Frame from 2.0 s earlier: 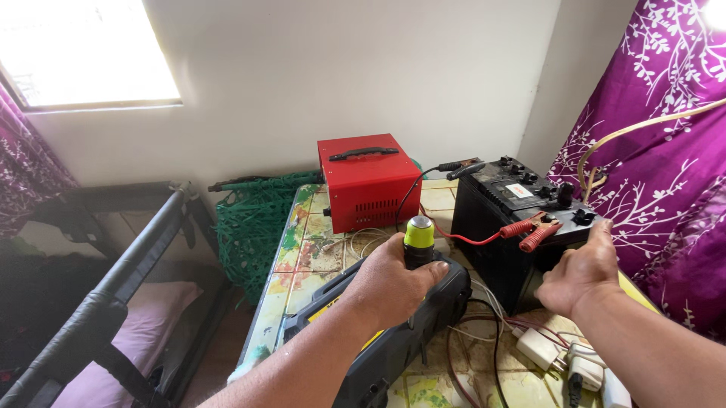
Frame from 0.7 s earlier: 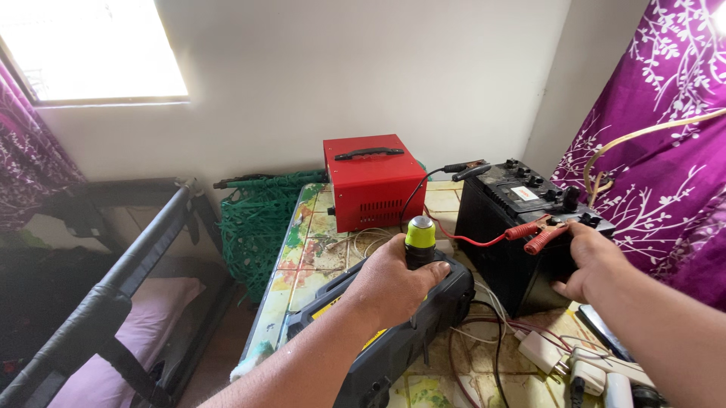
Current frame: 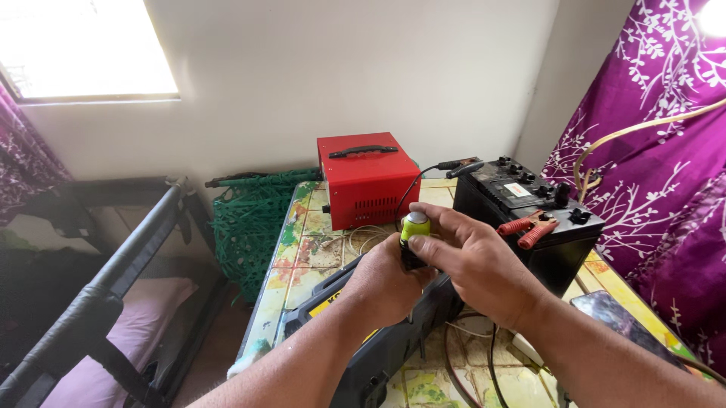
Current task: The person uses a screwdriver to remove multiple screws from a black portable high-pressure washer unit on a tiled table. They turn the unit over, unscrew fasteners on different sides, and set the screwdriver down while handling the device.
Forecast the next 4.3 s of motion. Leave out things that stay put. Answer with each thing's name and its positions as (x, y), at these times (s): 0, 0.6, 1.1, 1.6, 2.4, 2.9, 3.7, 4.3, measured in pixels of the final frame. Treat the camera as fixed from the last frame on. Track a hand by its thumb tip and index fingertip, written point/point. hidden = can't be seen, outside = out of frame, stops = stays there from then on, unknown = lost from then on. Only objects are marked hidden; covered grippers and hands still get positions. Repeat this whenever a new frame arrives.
green and black screwdriver: (412, 252) (415, 248) (413, 246) (416, 247) (418, 245) (419, 245) (392, 225) (380, 328)
left hand: (436, 272)/(423, 251) (432, 262)/(416, 221) (433, 255)/(408, 220) (442, 256)/(413, 227) (437, 255)/(416, 224) (440, 250)/(416, 215) (404, 207)/(397, 199) (368, 341)/(356, 326)
right hand: (419, 237)/(409, 211) (407, 236)/(413, 222) (408, 234)/(399, 209) (415, 235)/(397, 216) (420, 234)/(405, 217) (424, 235)/(402, 216) (457, 226)/(446, 234) (438, 305)/(436, 303)

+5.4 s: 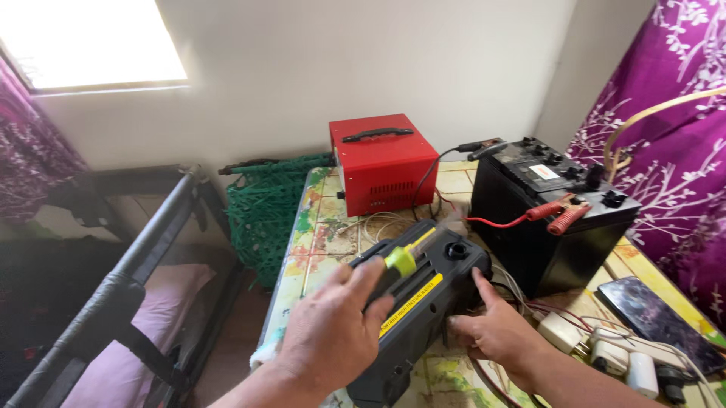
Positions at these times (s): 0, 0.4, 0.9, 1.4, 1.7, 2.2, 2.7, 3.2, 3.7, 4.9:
green and black screwdriver: (391, 270) (325, 281) (328, 282) (308, 243) (362, 240) (382, 290) (393, 320) (401, 302) (422, 304) (407, 280)
black and yellow portable pressure washer: (414, 304) (399, 299) (403, 292) (394, 277) (397, 278) (391, 282) (392, 284) stops
left hand: (381, 310)/(376, 273) (346, 295)/(322, 307) (352, 289)/(352, 296) (330, 248)/(326, 247) (385, 264)/(365, 263) (390, 328)/(371, 321) (393, 352)/(376, 342) (410, 328)/(389, 323) (427, 331)/(407, 320) (413, 294)/(391, 275)
right hand: (441, 318)/(470, 273) (467, 270)/(491, 252) (471, 253)/(471, 251) (467, 267)/(473, 272) (460, 294)/(481, 280) (453, 302)/(497, 260) (455, 303)/(494, 261) (455, 303)/(493, 260) (455, 307)/(492, 260) (459, 316)/(491, 266)

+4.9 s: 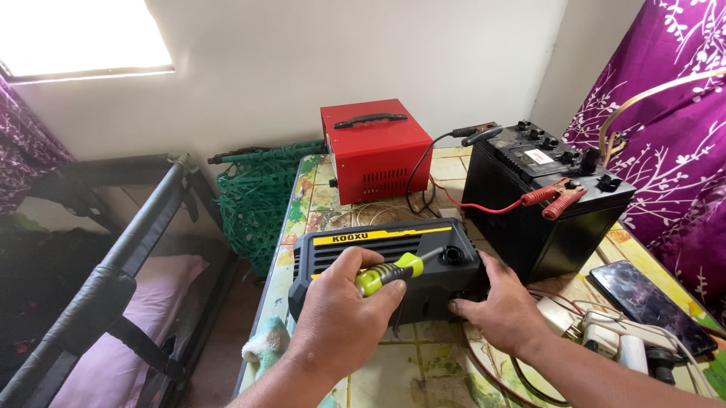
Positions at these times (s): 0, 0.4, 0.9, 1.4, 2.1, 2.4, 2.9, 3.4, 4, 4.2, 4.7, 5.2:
green and black screwdriver: (397, 270) (408, 240) (471, 249) (471, 229) (480, 224) (481, 221) (486, 226) (490, 222) (484, 229) (482, 229) (489, 223) (485, 235)
left hand: (403, 284)/(381, 265) (434, 235)/(405, 241) (504, 239)/(459, 243) (503, 210)/(465, 219) (525, 203)/(477, 181) (523, 208)/(478, 198) (527, 212)/(487, 206) (530, 219)/(500, 193) (526, 204)/(481, 201) (519, 209)/(483, 202) (523, 218)/(494, 188) (542, 196)/(473, 209)
right hand: (450, 304)/(482, 253) (454, 312)/(481, 250) (471, 285)/(457, 266) (493, 257)/(470, 232) (475, 255)/(464, 241) (470, 256)/(466, 244) (469, 263)/(462, 250) (468, 252)/(475, 239) (454, 253)/(447, 242) (447, 253)/(441, 238) (445, 242)/(452, 240) (463, 237)/(453, 231)

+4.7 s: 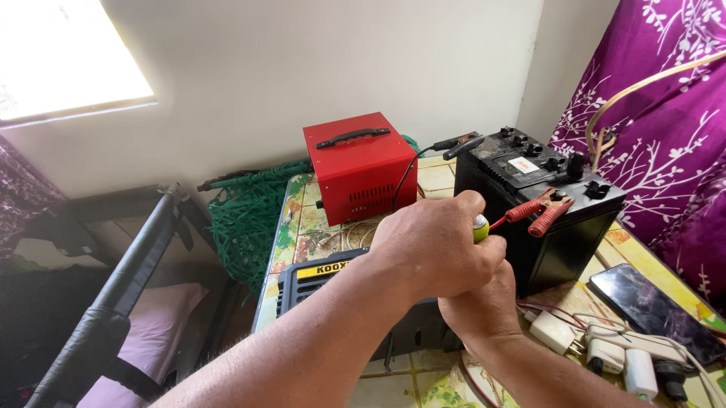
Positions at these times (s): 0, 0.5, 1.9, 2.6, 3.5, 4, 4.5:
green and black screwdriver: (474, 249) (469, 263) (461, 268) (460, 267) (469, 258) (473, 245) (473, 258)
left hand: (504, 248)/(475, 213) (521, 226)/(455, 236) (503, 212)/(467, 221) (492, 217)/(468, 220) (501, 222)/(463, 227) (503, 221)/(468, 215) (511, 236)/(467, 233)
right hand: (432, 268)/(439, 265) (448, 264)/(439, 256) (434, 259)/(438, 241) (449, 264)/(444, 254) (462, 263)/(442, 248) (438, 262)/(439, 248) (453, 288)/(433, 272)

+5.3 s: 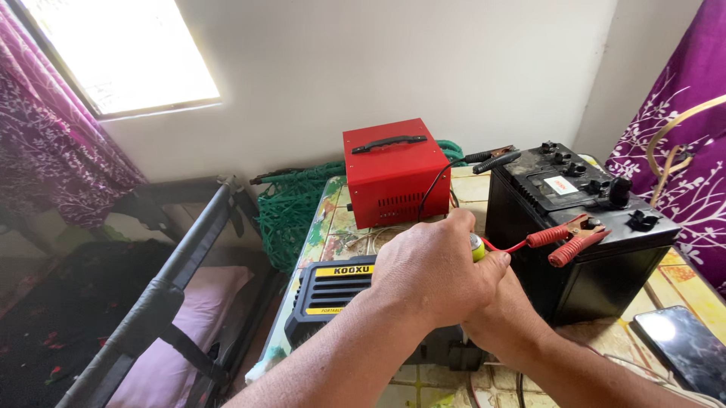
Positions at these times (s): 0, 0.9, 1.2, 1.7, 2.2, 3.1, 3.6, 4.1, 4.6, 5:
green and black screwdriver: (473, 272) (452, 245) (366, 254) (351, 272) (358, 271) (367, 265) (377, 263) (365, 266) stops
left hand: (510, 262)/(467, 240) (479, 225)/(445, 214) (379, 215)/(353, 224) (368, 240)/(341, 236) (375, 246)/(350, 243) (386, 241)/(357, 238) (397, 244)/(363, 247) (384, 247)/(345, 261) (377, 248)/(367, 233) (389, 246)/(359, 248)
right hand: (439, 291)/(446, 277) (435, 309)/(437, 272) (444, 317)/(445, 299) (438, 325)/(440, 312) (412, 309)/(416, 297) (358, 286)/(360, 268) (366, 287)/(355, 274) (360, 295)/(356, 287) (353, 294)/(352, 281) (359, 292)/(353, 295)

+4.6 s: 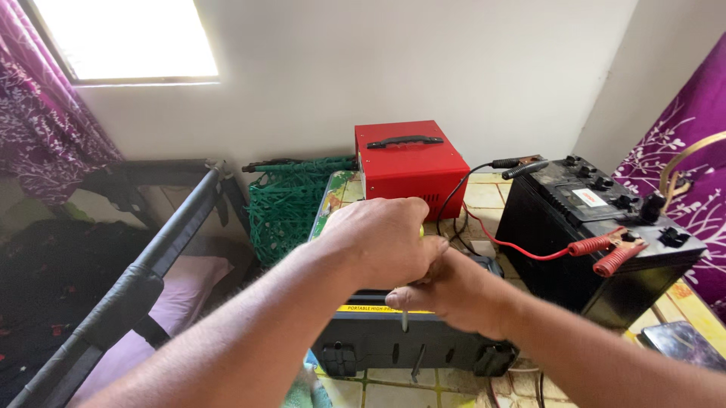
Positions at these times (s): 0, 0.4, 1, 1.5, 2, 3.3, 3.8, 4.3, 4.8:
green and black screwdriver: (411, 272) (408, 272) (404, 269) (411, 213) (374, 334) (364, 340) (374, 335) (393, 400) outside
black and yellow portable pressure washer: (414, 317) (414, 317) (414, 317) (414, 317) (422, 312) (420, 309) (430, 310) (421, 308) (414, 312)
left hand: (435, 252)/(414, 234) (449, 250)/(405, 249) (439, 233)/(404, 233) (444, 164)/(424, 172) (376, 357)/(384, 315) (361, 359)/(371, 323) (372, 353)/(375, 325) outside/(402, 393) (428, 378)/(426, 390)
right hand: (393, 299)/(389, 284) (394, 297)/(388, 299) (384, 296)/(384, 275) (445, 332)/(449, 326) (421, 366)/(414, 367) (430, 366)/(430, 381) (447, 371)/(451, 376) (435, 387)/(450, 360) (439, 385)/(442, 362)

